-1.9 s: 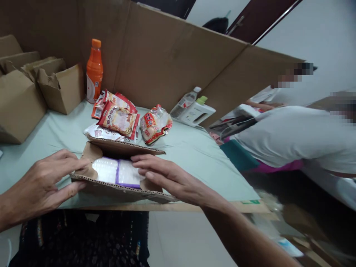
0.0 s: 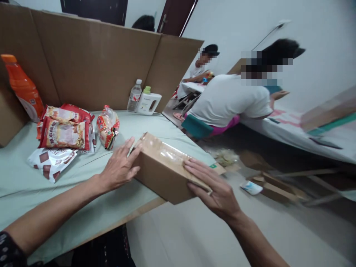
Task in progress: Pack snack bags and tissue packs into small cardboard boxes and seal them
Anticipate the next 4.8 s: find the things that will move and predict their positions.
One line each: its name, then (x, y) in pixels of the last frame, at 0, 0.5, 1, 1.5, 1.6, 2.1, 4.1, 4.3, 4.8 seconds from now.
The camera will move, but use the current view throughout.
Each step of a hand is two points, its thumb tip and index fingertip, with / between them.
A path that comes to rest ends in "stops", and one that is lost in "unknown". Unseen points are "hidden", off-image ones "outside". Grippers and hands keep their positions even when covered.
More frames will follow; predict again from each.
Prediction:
small cardboard box with clear tape: (167, 169) (165, 115) (162, 111) (121, 131) stops
small cardboard box with torn flaps: outside outside outside outside outside outside (23, 215) (66, 195) (46, 196)
left hand: (135, 169)/(141, 149) (128, 191)/(131, 175) (132, 191)/(132, 175) (136, 196)/(130, 179) (132, 199)/(126, 183) outside outside outside/(1, 211) outside
right hand: (189, 182)/(184, 167) (174, 120)/(174, 117) (170, 118)/(177, 109) (133, 166)/(129, 161) (126, 172)/(120, 169) (117, 185)/(111, 177) (69, 233)/(70, 190) (91, 211)/(93, 184) (115, 190)/(106, 167)

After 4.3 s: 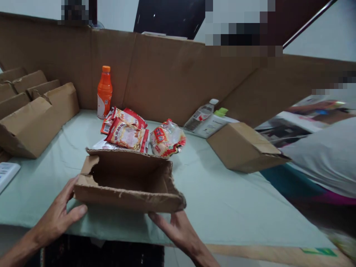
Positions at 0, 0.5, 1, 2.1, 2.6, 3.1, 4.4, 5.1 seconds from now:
small cardboard box with torn flaps: (128, 184) (141, 180) (139, 185) (133, 194) (138, 183) (138, 177) (134, 180) (138, 180)
clear and red snack bag: (167, 139) (167, 139) (167, 139) (167, 139) (167, 139) hidden (137, 179) (137, 179)
left hand: (80, 203)/(82, 173) (95, 196)/(105, 164) (107, 215)/(123, 202) (96, 190)/(94, 192) (97, 192)/(107, 173) (97, 188)/(110, 163) (89, 180)/(86, 149) (107, 198)/(112, 178)
right hand: (149, 210)/(149, 185) (203, 206)/(198, 178) (177, 219)/(163, 223) (173, 192)/(172, 191) unknown

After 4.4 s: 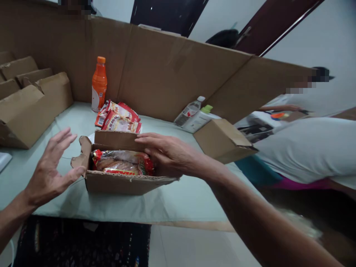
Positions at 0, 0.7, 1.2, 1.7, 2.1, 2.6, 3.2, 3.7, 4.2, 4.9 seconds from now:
left hand: (84, 166)/(81, 136) (100, 182)/(106, 163) (100, 179)/(106, 165) (100, 178)/(105, 167) (102, 177)/(105, 167) (96, 174)/(107, 169) (95, 177)/(109, 171) (105, 170)/(106, 163) (102, 166)/(107, 160) (101, 167)/(111, 165)
right hand: (146, 149)/(132, 145) (163, 158)/(151, 152) (162, 159)/(147, 158) (154, 166)/(143, 152) (154, 160)/(143, 151) (150, 155)/(144, 156) (150, 154)/(142, 156) (150, 165)/(138, 155) (146, 170)/(135, 161) (141, 193)/(127, 166)

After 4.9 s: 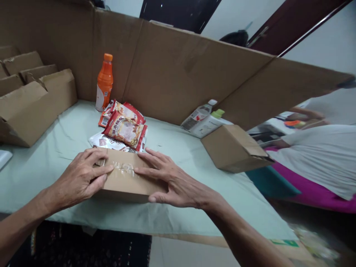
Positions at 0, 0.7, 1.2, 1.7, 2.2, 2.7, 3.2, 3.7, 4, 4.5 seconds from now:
small cardboard box with torn flaps: (127, 175) (190, 190) (283, 196) (268, 191) (247, 184) stops
small brown cardboard box: (25, 113) (25, 113) (25, 113) (25, 113) (25, 113) (22, 123) (107, 184) (117, 184) (117, 182) (117, 174)
left hand: (104, 173)/(114, 171) (119, 185)/(132, 172) (127, 190)/(133, 183) (118, 201)/(127, 194) (44, 146)/(43, 130) (7, 126)/(9, 126) (47, 202)/(65, 211) (59, 200)/(77, 206) (62, 197)/(77, 203) (67, 190)/(81, 193)
right hand: (145, 203)/(131, 172) (205, 221)/(193, 187) (312, 203)/(310, 199) unknown

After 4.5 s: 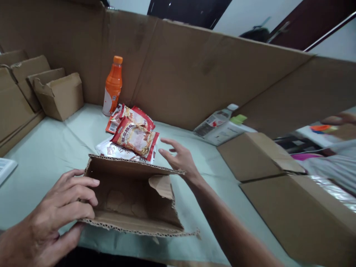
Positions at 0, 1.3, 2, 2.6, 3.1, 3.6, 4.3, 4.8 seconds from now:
small brown cardboard box: (132, 197) (129, 195) (134, 192) (140, 194) (139, 191) (138, 202) (139, 209) (138, 202)
red and cream snack bag: (135, 138) (235, 132) (118, 186) (135, 191) (140, 188) (141, 204) (147, 212) (131, 210)
white Super Meal pouch: (117, 151) (117, 151) (117, 151) (117, 151) (117, 143) (123, 138) (145, 190) (118, 185)
left hand: (74, 215)/(91, 223) (85, 204)/(96, 208) (95, 214)/(112, 208) (105, 219)/(114, 214) (113, 211)/(130, 191) (108, 230)/(114, 228) (110, 222)/(117, 223) (102, 229)/(112, 227)
right hand: (158, 149)/(156, 140) (228, 184)/(230, 196) (135, 193)/(144, 200) (159, 136)/(151, 138) (124, 149)/(125, 146) (131, 145)/(132, 146) (177, 195)/(161, 201) (136, 195)/(124, 181)

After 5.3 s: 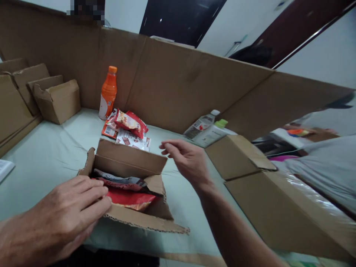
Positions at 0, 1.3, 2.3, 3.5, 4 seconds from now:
small brown cardboard box: (131, 187) (128, 195) (130, 193) (126, 187) (148, 206)
white Super Meal pouch: (132, 142) hidden (110, 174) hidden hidden
left hand: (94, 210)/(115, 208) (101, 210)/(110, 211) (97, 208)/(108, 210) (91, 187)/(104, 176) (105, 205)/(124, 193)

